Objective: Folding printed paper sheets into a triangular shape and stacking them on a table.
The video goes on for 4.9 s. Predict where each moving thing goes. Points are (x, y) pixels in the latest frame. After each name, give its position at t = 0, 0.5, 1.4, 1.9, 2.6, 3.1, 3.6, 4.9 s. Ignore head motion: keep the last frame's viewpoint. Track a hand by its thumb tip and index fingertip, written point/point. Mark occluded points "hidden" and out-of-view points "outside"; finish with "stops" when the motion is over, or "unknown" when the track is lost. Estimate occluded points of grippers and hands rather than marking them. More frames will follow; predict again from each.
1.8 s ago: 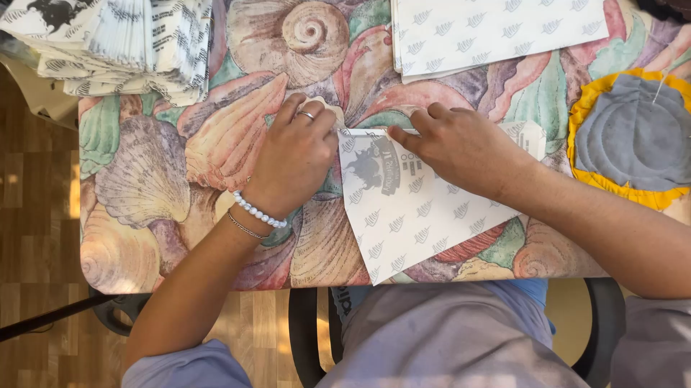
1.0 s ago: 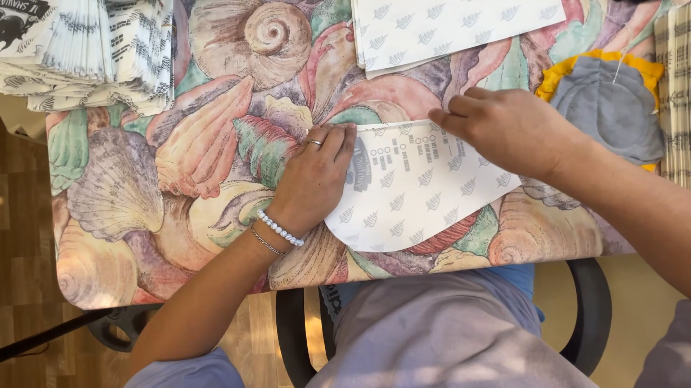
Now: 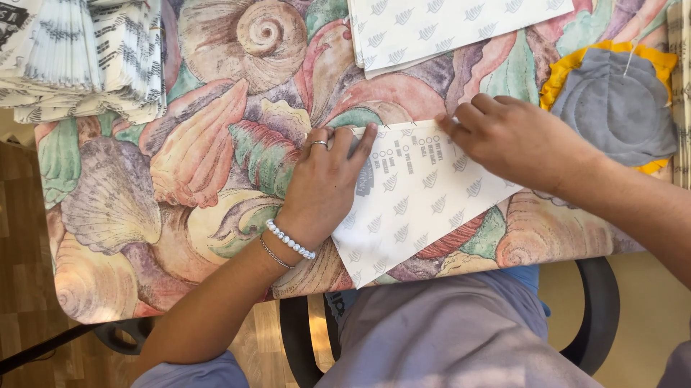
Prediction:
white printed paper sheet: (416, 185) (420, 186) (412, 190) (410, 189) (412, 185) (521, 89) (471, 69) (433, 139)
left hand: (346, 162)/(374, 126) (350, 160)/(373, 123) (346, 159)/(363, 128) (346, 158)/(366, 126) (406, 156)/(397, 114) (395, 142)/(392, 135) (370, 143)/(373, 134) (328, 151)/(333, 146)
right hand: (483, 132)/(443, 117) (510, 100)/(485, 86) (383, 145)/(378, 132) (450, 134)/(445, 129) (495, 119)/(492, 111) (542, 126)/(539, 65) (472, 93)/(494, 58) (391, 223)/(389, 216)

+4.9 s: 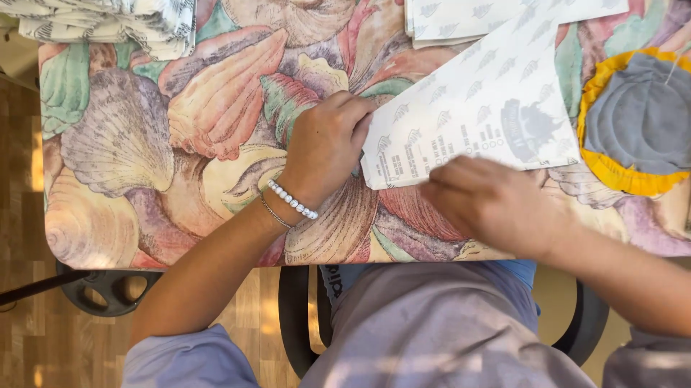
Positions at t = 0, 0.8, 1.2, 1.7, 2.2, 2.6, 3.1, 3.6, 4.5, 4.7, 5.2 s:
white printed paper sheet: (480, 119) (498, 138) (506, 133) (507, 134) (500, 137) (502, 138) (493, 142) stops
left hand: (368, 117)/(373, 113) (397, 188)/(399, 179) (395, 188)/(399, 180) (391, 189)/(400, 180) (394, 190)/(400, 182) (389, 193)/(399, 184) (390, 198)/(405, 184) (386, 193)/(399, 179) (382, 190)/(396, 179) stops
right hand: (427, 198)/(425, 191) (440, 199)/(432, 189) (435, 183)/(430, 174) (432, 176)/(428, 171) (441, 180)/(439, 180) (465, 186)/(456, 177) (504, 183)/(484, 173) (529, 182)/(510, 170) (549, 175)/(532, 166) (542, 175)/(534, 164) (526, 177)/(513, 166)

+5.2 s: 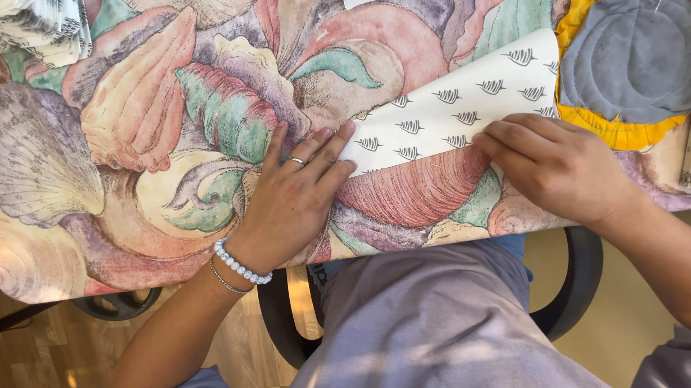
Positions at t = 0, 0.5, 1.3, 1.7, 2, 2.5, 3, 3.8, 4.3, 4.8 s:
white printed paper sheet: (453, 111) (454, 112) (444, 111) (454, 113) (457, 108) (458, 109) (469, 111) (637, 135) outside outside
left hand: (333, 183)/(348, 169) (342, 184)/(353, 169) (329, 187)/(392, 156) (377, 179)/(392, 165) (368, 169)/(389, 164) (366, 169)/(390, 153) (363, 164)/(379, 152) (409, 113)/(399, 113) outside outside
right hand: (495, 148)/(480, 136) (478, 146)/(476, 139) (560, 39)/(525, 21) (518, 136)/(492, 129) (528, 134)/(513, 126) (440, 140)/(427, 91) (505, 30)/(515, 20) (577, 99)/(552, 111) outside outside

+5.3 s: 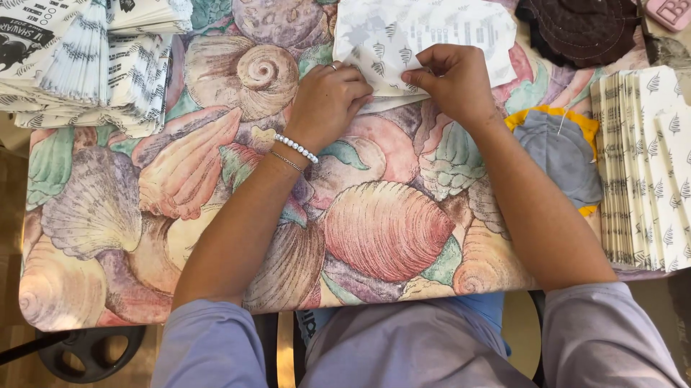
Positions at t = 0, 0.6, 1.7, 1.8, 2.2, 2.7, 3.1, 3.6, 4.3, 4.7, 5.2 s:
white printed paper sheet: (421, 41) (433, 49) (363, 118) (359, 112) (356, 106) (360, 116) (373, 107) (381, 124) (370, 113) (370, 103) (362, 104)
left hand: (373, 96)/(369, 95) (355, 70)/(348, 69) (285, 118)/(282, 98) (289, 118)/(285, 95) (282, 117)/(288, 98) (271, 126)/(274, 110) (282, 125)/(286, 114) (310, 152)/(304, 123) (284, 126)/(281, 110) (291, 127)/(293, 107) (274, 117)/(281, 111)
right hand: (401, 76)/(414, 74) (394, 96)/(396, 50) (434, 104)/(483, 22) (441, 96)/(470, 35) (444, 97)/(463, 42) (438, 102)/(457, 49) (443, 101)/(448, 69) (439, 111)/(438, 84) (435, 107)/(454, 56) (426, 110)/(429, 80) (426, 114)/(431, 90)

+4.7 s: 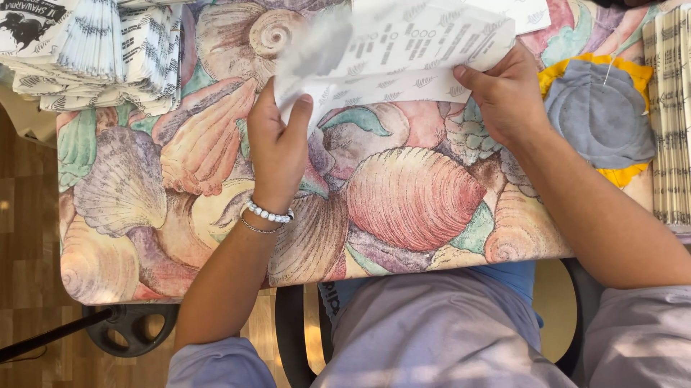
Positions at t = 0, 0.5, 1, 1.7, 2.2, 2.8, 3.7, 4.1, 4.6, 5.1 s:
white printed paper sheet: (394, 56) (386, 57) (376, 63) (386, 56) (372, 53) (390, 148) (402, 183) (394, 192) (396, 194) (404, 192)
left hand: (308, 95)/(309, 73) (291, 82)/(297, 77) (299, 81)/(297, 61) (298, 88)/(301, 74) (297, 90)/(299, 77) (316, 172)/(315, 147) (324, 133)/(324, 136) (320, 142)/(326, 139) (311, 144)/(313, 146) (335, 159)/(345, 144)
right hand: (452, 71)/(455, 36) (453, 75)/(458, 47) (448, 77)/(450, 46) (448, 82)/(451, 56) (420, 1)/outside (424, 67)/(420, 78) (402, 129)/(399, 132) (396, 137)/(368, 136) (395, 140)/(359, 137) (393, 141)/(362, 137)

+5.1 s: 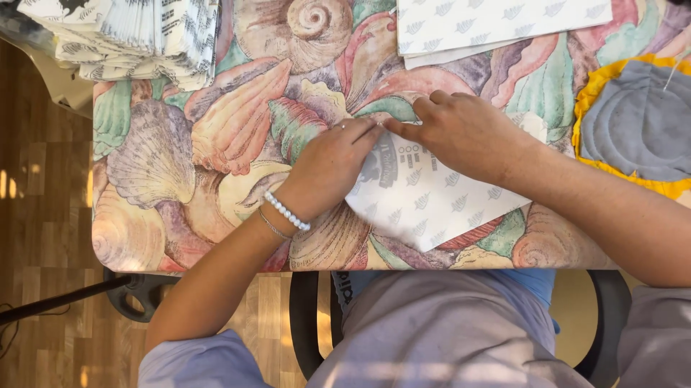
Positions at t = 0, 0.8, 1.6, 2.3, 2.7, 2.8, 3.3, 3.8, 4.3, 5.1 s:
white printed paper sheet: (437, 185) (439, 183) (439, 183) (430, 186) (437, 183) (435, 178) (435, 178) (432, 188) (438, 184) (452, 176)
left hand: (369, 146)/(380, 131) (371, 162)/(389, 120) (377, 152)/(405, 123) (399, 162)/(407, 120) (398, 162)/(397, 122) (398, 161)/(399, 122) (398, 162)/(396, 120) (399, 161)/(404, 121) (400, 162)/(406, 123) (447, 134)/(441, 127)
right hand: (430, 131)/(398, 125) (506, 135)/(450, 119) (507, 139)/(470, 121) (460, 135)/(436, 117) (523, 142)/(505, 121) (524, 141)/(507, 119) (509, 142)/(485, 124) (435, 148)/(415, 124) (458, 140)/(429, 131) (539, 113)/(562, 68)

